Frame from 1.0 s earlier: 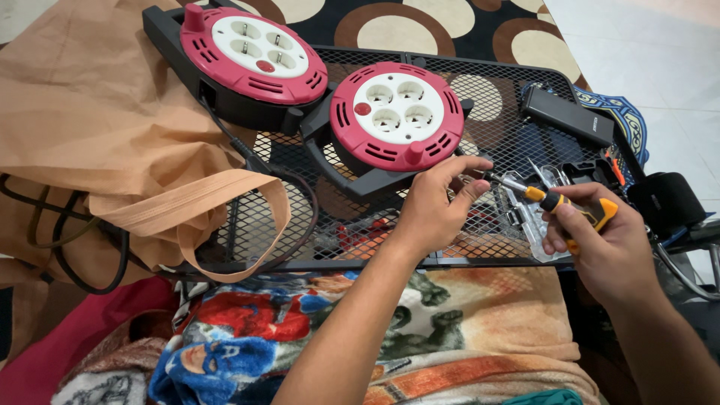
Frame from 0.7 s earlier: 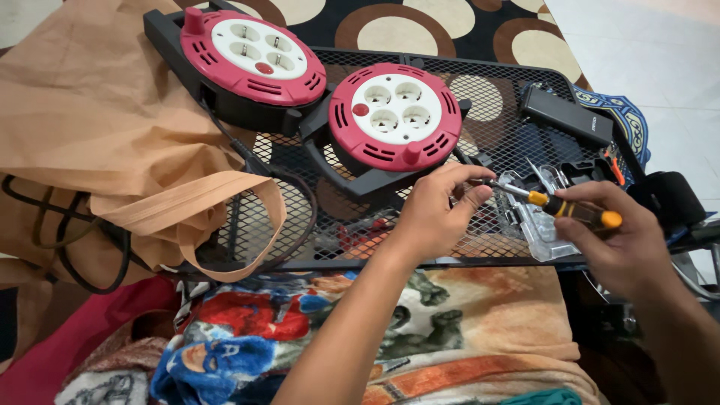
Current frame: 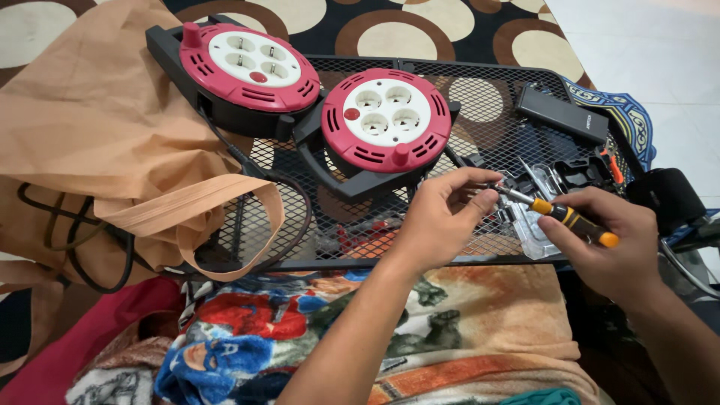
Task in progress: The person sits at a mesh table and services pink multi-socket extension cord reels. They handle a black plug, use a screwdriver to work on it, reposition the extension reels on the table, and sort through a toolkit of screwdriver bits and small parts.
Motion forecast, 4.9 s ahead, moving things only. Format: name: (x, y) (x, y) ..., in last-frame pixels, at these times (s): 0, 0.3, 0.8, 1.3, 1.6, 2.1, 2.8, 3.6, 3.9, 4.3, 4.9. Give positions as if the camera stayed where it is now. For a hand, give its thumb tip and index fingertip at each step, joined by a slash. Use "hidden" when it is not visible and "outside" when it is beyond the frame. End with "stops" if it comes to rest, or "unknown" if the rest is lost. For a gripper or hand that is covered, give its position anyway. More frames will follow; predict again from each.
yellow and black screwdriver: (557, 213) (556, 215) (550, 214) (546, 215) (552, 223) (549, 228) (550, 213) (549, 226) (550, 224) (557, 229) (544, 219)
black two-pin plug insert: (485, 187) (482, 191) (469, 185) (480, 190) (483, 195) (487, 206) (485, 196) (479, 211) (482, 209) (494, 213) (485, 201)
left hand: (495, 196)/(501, 181) (493, 197)/(500, 186) (484, 201)/(482, 176) (486, 203)/(492, 187) (486, 196)/(494, 190) (496, 205)/(501, 207) (489, 208)/(501, 186) (483, 206)/(474, 231) (482, 205)/(482, 219) (494, 212)/(492, 220) (496, 213)/(499, 190)
right hand: (543, 221)/(552, 203) (543, 224)/(553, 205) (539, 226)/(550, 206) (555, 213)/(542, 210) (542, 239)/(553, 210) (549, 243)/(555, 224) (558, 204)/(549, 224) (551, 244)/(549, 214) (545, 244)/(555, 213) (549, 242)/(559, 216) (544, 235)/(534, 230)

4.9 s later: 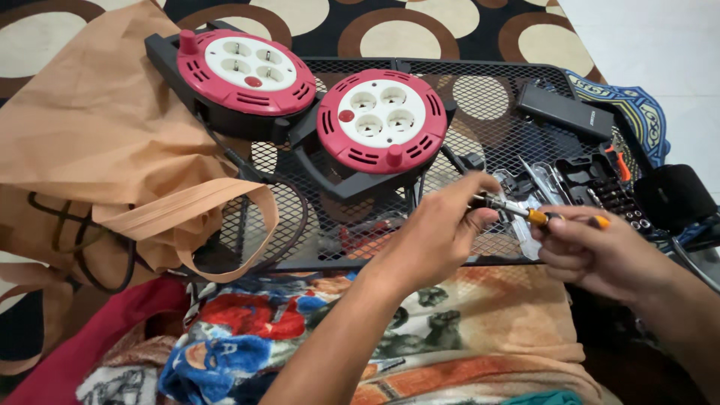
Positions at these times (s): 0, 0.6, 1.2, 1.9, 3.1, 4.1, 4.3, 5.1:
yellow and black screwdriver: (547, 218) (558, 237) (542, 225) (551, 230) (543, 239) (541, 232) (551, 233) (559, 226)
left hand: (493, 212)/(496, 190) (497, 221)/(498, 218) (484, 207)/(493, 194) (487, 196)/(497, 202) (490, 207)/(489, 216) (501, 215)/(498, 197) (499, 216)/(502, 191) (492, 217)/(498, 184)
right hand: (547, 234)/(537, 230) (556, 254)/(564, 229) (535, 244)/(550, 214) (543, 248)/(559, 221) (537, 256)/(551, 232) (554, 226)/(547, 243) (563, 224)/(556, 241) (577, 219)/(561, 230)

